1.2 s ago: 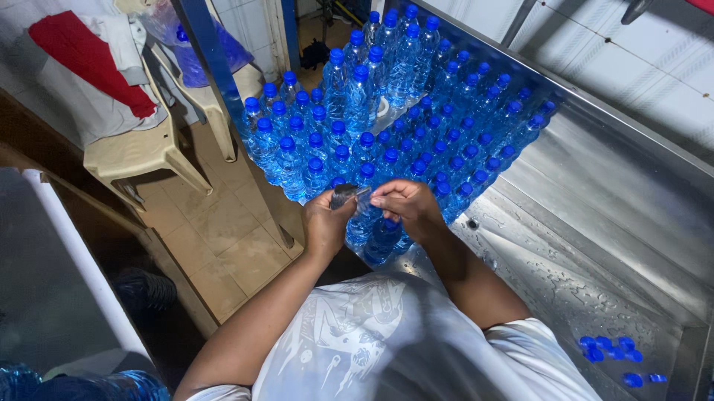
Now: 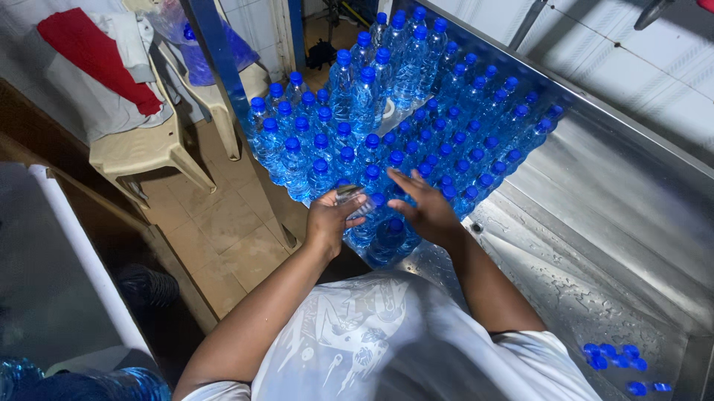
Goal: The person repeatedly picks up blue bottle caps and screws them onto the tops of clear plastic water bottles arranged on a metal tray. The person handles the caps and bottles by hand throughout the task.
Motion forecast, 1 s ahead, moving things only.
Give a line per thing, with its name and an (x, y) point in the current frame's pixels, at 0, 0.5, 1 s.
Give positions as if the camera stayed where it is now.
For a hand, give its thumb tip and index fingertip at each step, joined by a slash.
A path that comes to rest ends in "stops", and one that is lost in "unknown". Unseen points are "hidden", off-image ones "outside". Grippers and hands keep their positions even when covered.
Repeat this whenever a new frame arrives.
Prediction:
right hand: (393, 207)/(390, 178) (374, 209)/(372, 204) (379, 212)/(382, 206)

